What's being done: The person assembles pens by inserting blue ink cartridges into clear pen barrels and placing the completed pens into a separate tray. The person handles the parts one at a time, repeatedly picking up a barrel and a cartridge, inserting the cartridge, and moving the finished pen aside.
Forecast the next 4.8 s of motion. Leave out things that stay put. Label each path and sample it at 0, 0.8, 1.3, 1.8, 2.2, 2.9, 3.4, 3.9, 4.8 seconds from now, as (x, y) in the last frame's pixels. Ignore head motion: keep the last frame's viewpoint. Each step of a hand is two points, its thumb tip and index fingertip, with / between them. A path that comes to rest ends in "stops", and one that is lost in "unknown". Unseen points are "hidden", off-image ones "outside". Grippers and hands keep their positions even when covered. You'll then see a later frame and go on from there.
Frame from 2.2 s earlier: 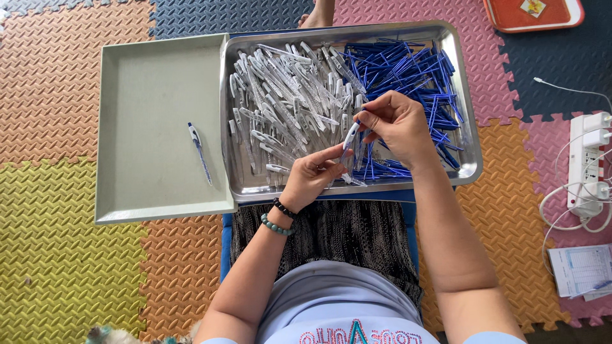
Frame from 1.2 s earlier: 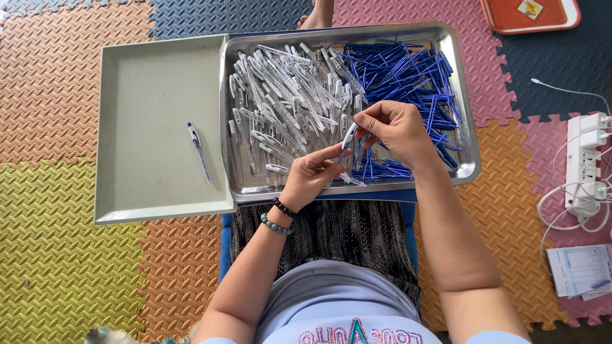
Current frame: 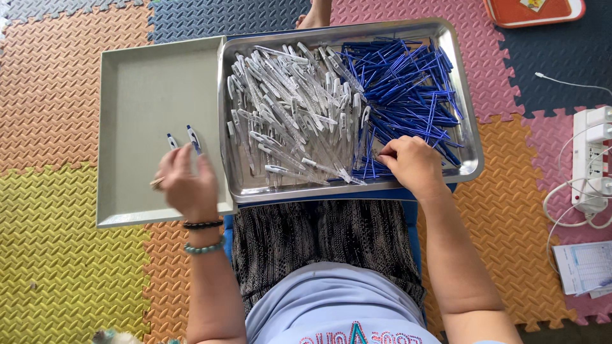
clear pen barrel with white clip: (327, 170) (337, 166) (347, 161) stops
thin blue ink cartridge: hidden hidden hidden hidden hidden (389, 130) (395, 122) (378, 130) (346, 158)
left hand: (201, 158)/(189, 147) (339, 168)/(333, 147) (342, 166)/(348, 148) (341, 167)/(350, 149) (340, 166)/(348, 147) (338, 164)/(345, 147) (341, 165)/(351, 152) (342, 168)/(352, 157) (342, 164)/(348, 151)
right hand: (383, 157)/(383, 156) (385, 137)/(385, 128) (367, 123)/(373, 119) (362, 132)/(368, 128) (362, 131)/(364, 130) (377, 139)/(381, 126) (409, 107)/(427, 89) (392, 111)/(409, 93) (361, 130)/(360, 126)

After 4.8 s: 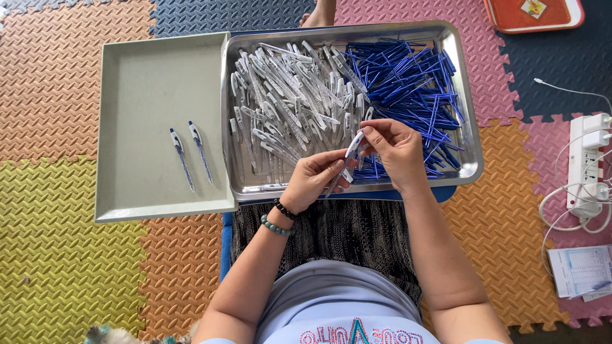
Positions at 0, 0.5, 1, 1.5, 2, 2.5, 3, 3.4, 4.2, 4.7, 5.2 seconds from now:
short blue pen plunger: hidden hidden hidden (376, 146) (390, 126) (382, 128) (378, 129) (374, 130) (373, 132) (373, 131) (366, 129)
left hand: (344, 162)/(350, 149) (341, 161)/(346, 148) (341, 161)/(346, 148) (339, 158)/(341, 140) (346, 166)/(350, 153) stops
right hand: (364, 128)/(363, 125) (391, 122)/(391, 120) (393, 148)/(392, 143) (369, 146)/(365, 143) (384, 122)/(394, 109) (376, 128)/(390, 114) (373, 128)/(387, 105) (371, 132)/(379, 118) (370, 134)/(375, 120) (375, 125)/(377, 117) (367, 128)/(367, 115)

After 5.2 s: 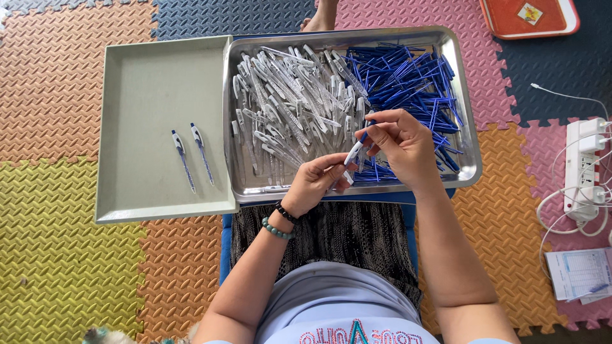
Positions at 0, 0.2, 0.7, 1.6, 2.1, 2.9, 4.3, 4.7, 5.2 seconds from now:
clear pen barrel with white clip: (345, 165) (344, 164) (344, 163) (345, 165) (345, 163) (326, 173) (212, 148) stops
left hand: (344, 168)/(350, 156) (342, 167)/(349, 155) (341, 166)/(348, 155) (344, 168)/(351, 157) (343, 166)/(351, 154) (326, 176)/(331, 163) (317, 169)/(327, 164) (345, 181)/(347, 176) (333, 153)/(335, 130)
right hand: (368, 130)/(367, 118) (365, 132)/(363, 122) (360, 134)/(357, 137) (363, 137)/(365, 150) (363, 137)/(363, 145) (359, 137)/(354, 131) (382, 151)/(387, 152) (388, 141)/(385, 131) (388, 139)/(394, 135)

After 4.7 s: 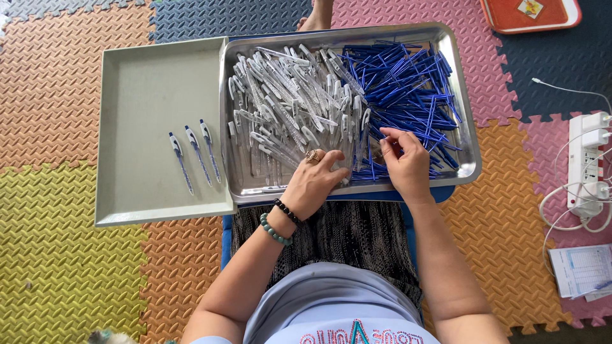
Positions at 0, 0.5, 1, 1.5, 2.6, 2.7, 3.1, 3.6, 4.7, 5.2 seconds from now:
thin blue ink cartridge: hidden hidden hidden hidden (401, 131) (401, 128) (383, 121) (357, 138) hidden hidden
left hand: (343, 181)/(345, 176) (330, 153)/(332, 130) (336, 163)/(344, 149) (336, 164)/(345, 151) (338, 166)/(340, 150) (340, 168)/(342, 153) (341, 173)/(343, 159) (338, 171)/(344, 157) (334, 168)/(340, 152) (336, 168)/(342, 152)
right hand: (385, 140)/(382, 130) (385, 138)/(391, 134) (360, 136)/(364, 132) (355, 143)/(355, 142) (419, 117)/(431, 111) (432, 108)/(439, 106) (411, 96)/(419, 91) (360, 123)/(369, 117) (401, 168)/(398, 165) (377, 147)/(375, 142)

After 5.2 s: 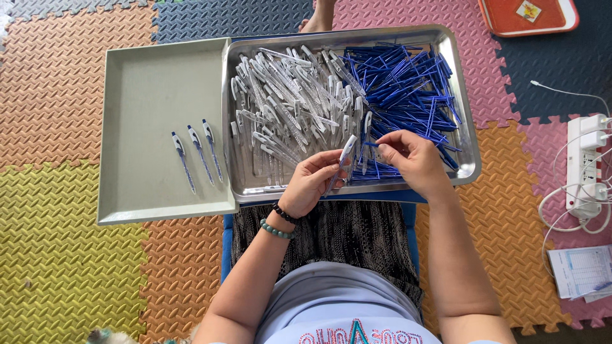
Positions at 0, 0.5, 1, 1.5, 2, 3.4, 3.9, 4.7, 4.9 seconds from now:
short blue pen plunger: (375, 145) (371, 145) (374, 127) (366, 131) (362, 133) hidden hidden hidden hidden
right hand: (379, 146)/(377, 141) (359, 151)/(364, 139) (381, 120)/(386, 110) (367, 127)/(372, 116) (360, 133)/(364, 124) (356, 135)/(356, 137) (360, 132)/(356, 133) (354, 139)/(353, 139) (359, 135)/(357, 133)

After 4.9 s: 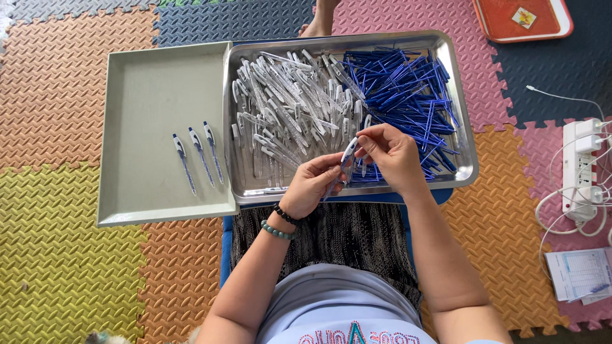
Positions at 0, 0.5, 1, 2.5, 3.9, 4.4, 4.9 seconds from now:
clear pen barrel with white clip: (340, 166) (337, 166) (271, 146) (197, 156) stops
clear pen barrel with white clip: hidden hidden hidden (316, 145) (356, 157) stops
left hand: (340, 168)/(345, 154) (337, 161)/(342, 155) (274, 155)/(270, 134) (339, 162)/(317, 156) (351, 172)/(355, 159) stops
right hand: (359, 137)/(357, 135) (362, 138)/(358, 133) (390, 146)/(388, 144) (393, 146)/(387, 138) (375, 126)/(381, 120) (376, 133)/(382, 127) (374, 136)/(378, 133)

